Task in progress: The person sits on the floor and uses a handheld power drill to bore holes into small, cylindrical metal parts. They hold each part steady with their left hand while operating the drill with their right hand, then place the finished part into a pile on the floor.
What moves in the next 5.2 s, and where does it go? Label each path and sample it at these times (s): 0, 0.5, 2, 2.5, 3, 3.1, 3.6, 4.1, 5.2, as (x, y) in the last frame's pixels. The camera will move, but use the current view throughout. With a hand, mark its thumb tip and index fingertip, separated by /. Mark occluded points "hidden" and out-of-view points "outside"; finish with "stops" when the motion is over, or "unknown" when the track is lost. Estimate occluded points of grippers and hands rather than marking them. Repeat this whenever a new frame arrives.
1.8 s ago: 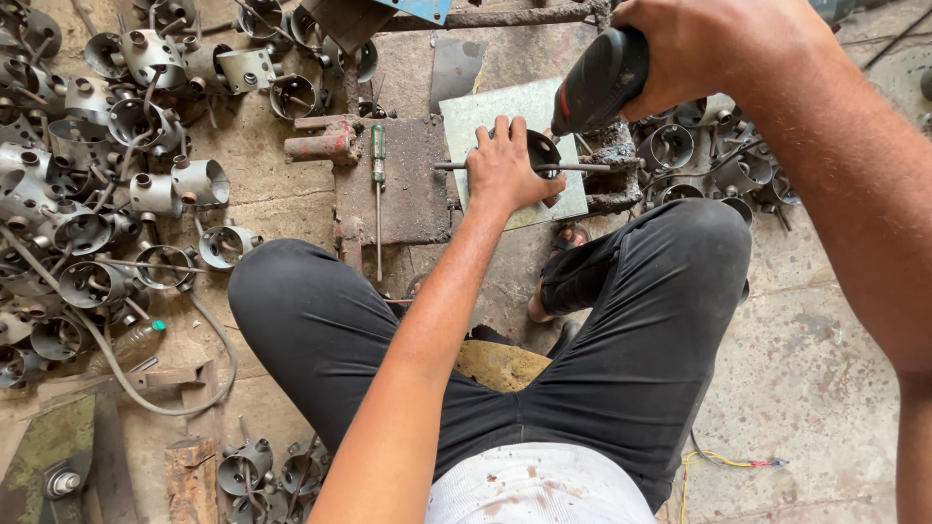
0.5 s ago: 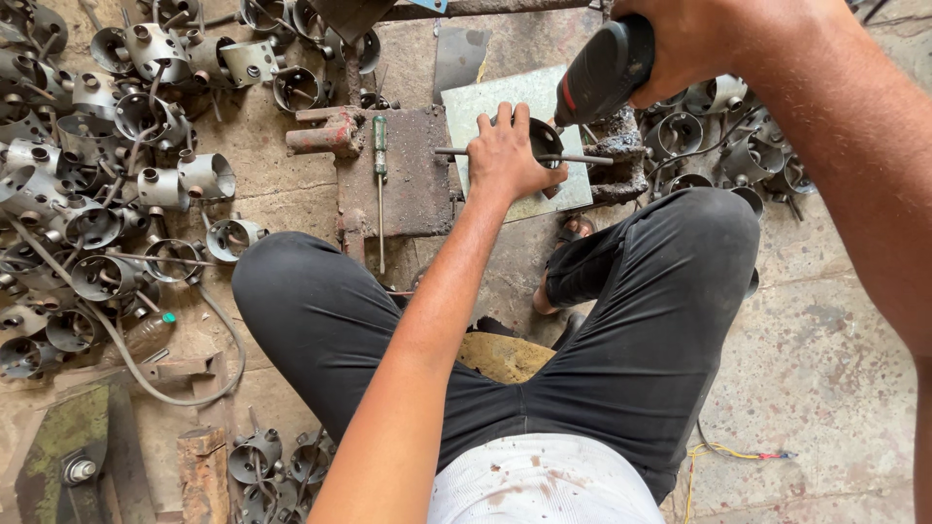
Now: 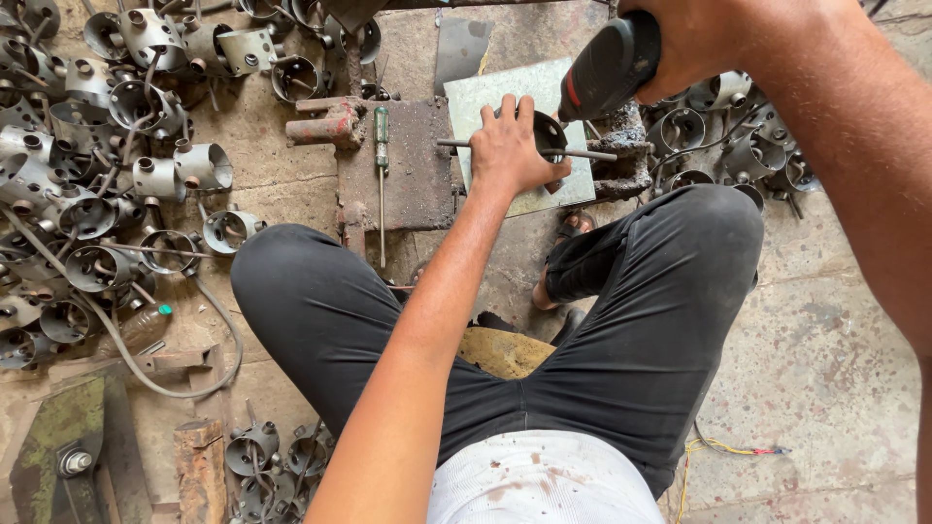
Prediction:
black and red power drill: hidden hidden (607, 58) (593, 46) (598, 56) (600, 55) (605, 76) (666, 46) (640, 125)
cylindrical metal part with rod: (536, 140) (535, 137) (529, 135) (526, 133) (528, 135) (529, 134) (531, 148) (526, 164) (512, 148)
left hand: (563, 167)/(519, 108) (564, 167)/(519, 101) (558, 164)/(514, 98) (560, 156)/(508, 103) (560, 162)/(509, 106) (560, 163)/(510, 107) (563, 171)/(515, 94) (549, 200)/(534, 126) (536, 186)/(509, 94)

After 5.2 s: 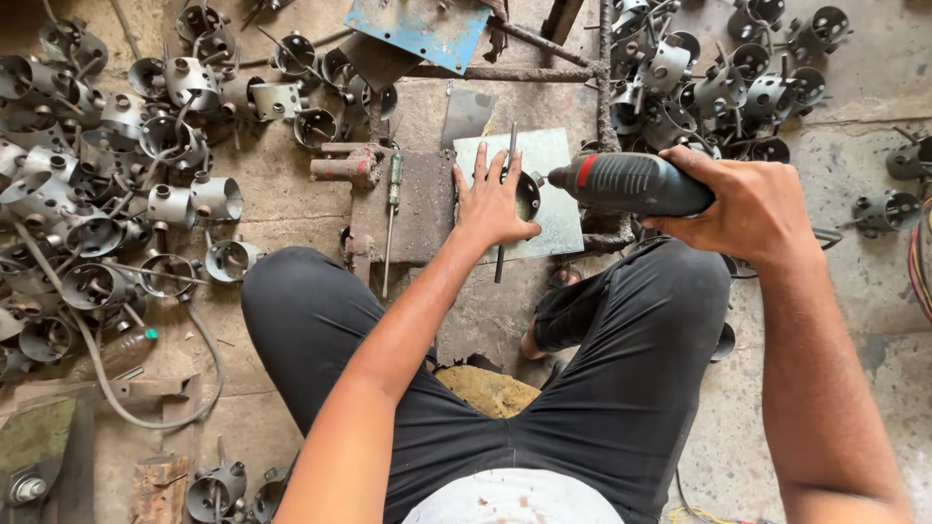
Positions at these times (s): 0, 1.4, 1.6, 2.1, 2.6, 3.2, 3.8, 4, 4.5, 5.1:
black and red power drill: (629, 183) (634, 109) (607, 101) (597, 107) (594, 114) (580, 114) (590, 109) (586, 121) (586, 122) (578, 124)
left hand: (533, 233)/(513, 151) (535, 230)/(530, 149) (535, 231)/(540, 150) (535, 231)/(538, 147) (535, 232)/(537, 147) (538, 236)/(521, 142) (544, 219)/(503, 154) stops
right hand: (653, 219)/(666, 150) (663, 136)/(682, 70) (634, 131)/(644, 52) (628, 140)/(633, 52) (622, 150)/(628, 65) (603, 154)/(617, 85) (610, 158)/(614, 102) (607, 158)/(619, 102) (606, 151)/(620, 97) (607, 152)/(602, 95)

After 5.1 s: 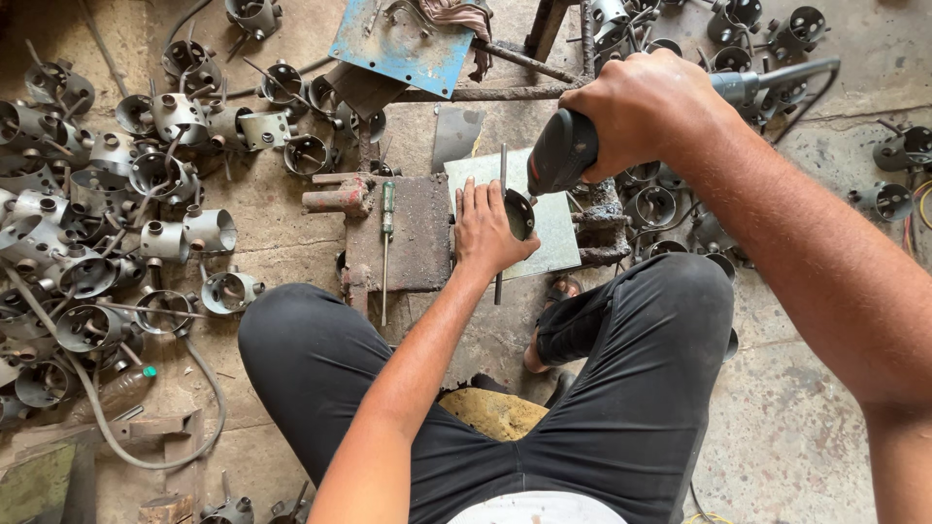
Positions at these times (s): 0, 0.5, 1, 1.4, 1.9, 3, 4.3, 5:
right hand: (592, 176)/(583, 121) (599, 177)/(588, 119) (602, 174)/(579, 123) (610, 168)/(585, 122) (610, 166)/(585, 121) (598, 172)/(587, 123) (631, 162)/(569, 97) (589, 177)/(591, 120)

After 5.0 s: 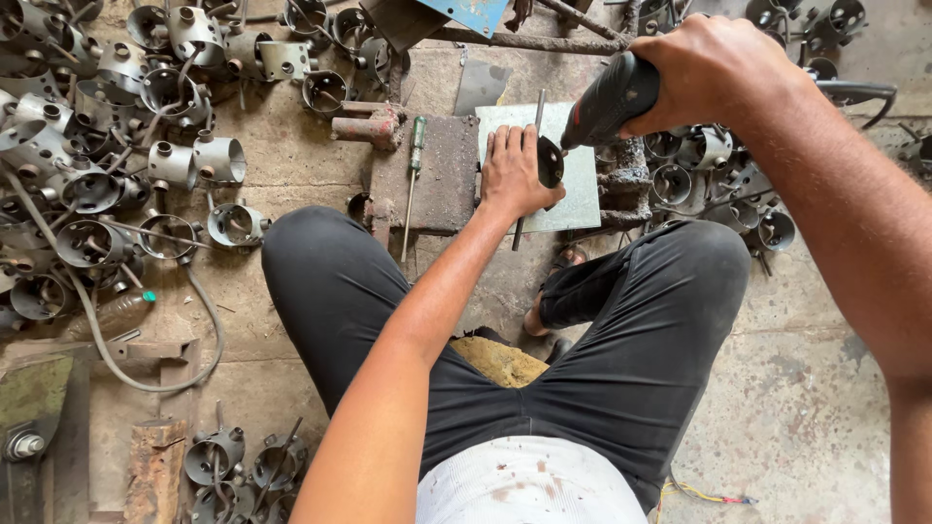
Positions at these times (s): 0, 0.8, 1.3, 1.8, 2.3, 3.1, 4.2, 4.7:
black and red power drill: (609, 99) (614, 105) (620, 107) (674, 113) (664, 136) (649, 108) (632, 89) (640, 91)
cylindrical metal part with rod: (536, 163) (538, 166) (540, 167) (543, 186) (548, 165) stops
left hand: (557, 193)/(527, 127) (560, 198)/(531, 131) (560, 198)/(531, 130) (573, 222)/(544, 141) (561, 203)/(551, 132) (573, 200)/(544, 131) (577, 190)/(543, 131) (579, 190)/(545, 129)
right hand: (636, 132)/(646, 73) (642, 140)/(645, 80) (647, 142)/(647, 75) (707, 142)/(707, 65) (691, 169)/(695, 99) (680, 139)/(683, 83) (653, 123)/(667, 68) (663, 125)/(677, 64)

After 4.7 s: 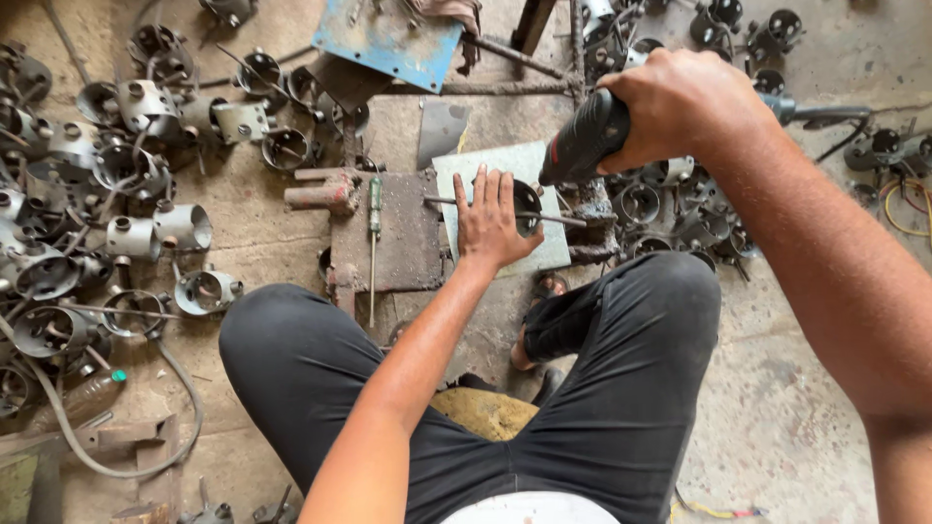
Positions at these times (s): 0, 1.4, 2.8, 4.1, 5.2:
right hand: (610, 170)/(617, 109) (612, 166)/(606, 107) (608, 174)/(600, 114) (641, 164)/(594, 91) (605, 185)/(591, 111)

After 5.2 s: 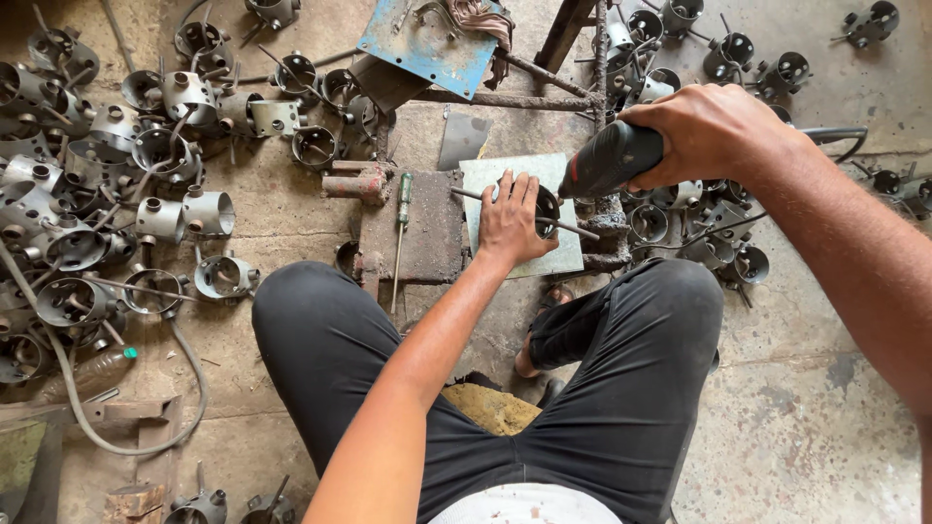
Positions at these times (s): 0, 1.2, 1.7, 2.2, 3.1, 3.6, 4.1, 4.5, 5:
black and red power drill: (612, 160) (712, 292) (691, 313) (691, 313) (701, 325) (688, 286) (675, 247) (709, 247) (718, 292)
cylindrical metal part with rod: (530, 213) (542, 233) (536, 217) (536, 219) hidden hidden hidden hidden hidden
cylindrical metal part with rod: hidden hidden hidden hidden hidden (300, 339) (300, 339) (306, 320) (180, 233)
left hand: (554, 243)/(528, 175) (491, 158)/(480, 144) (516, 191)/(506, 174) (513, 194)/(502, 178) (649, 134)/(623, 81) (188, 274)/(152, 268) (353, 329)/(325, 305) (333, 319)/(322, 319) (191, 250)/(157, 233)
right hand: (634, 192)/(624, 124) (724, 322)/(753, 287) (689, 349)/(735, 333) (692, 344)/(737, 324) (684, 347)/(734, 335) unknown

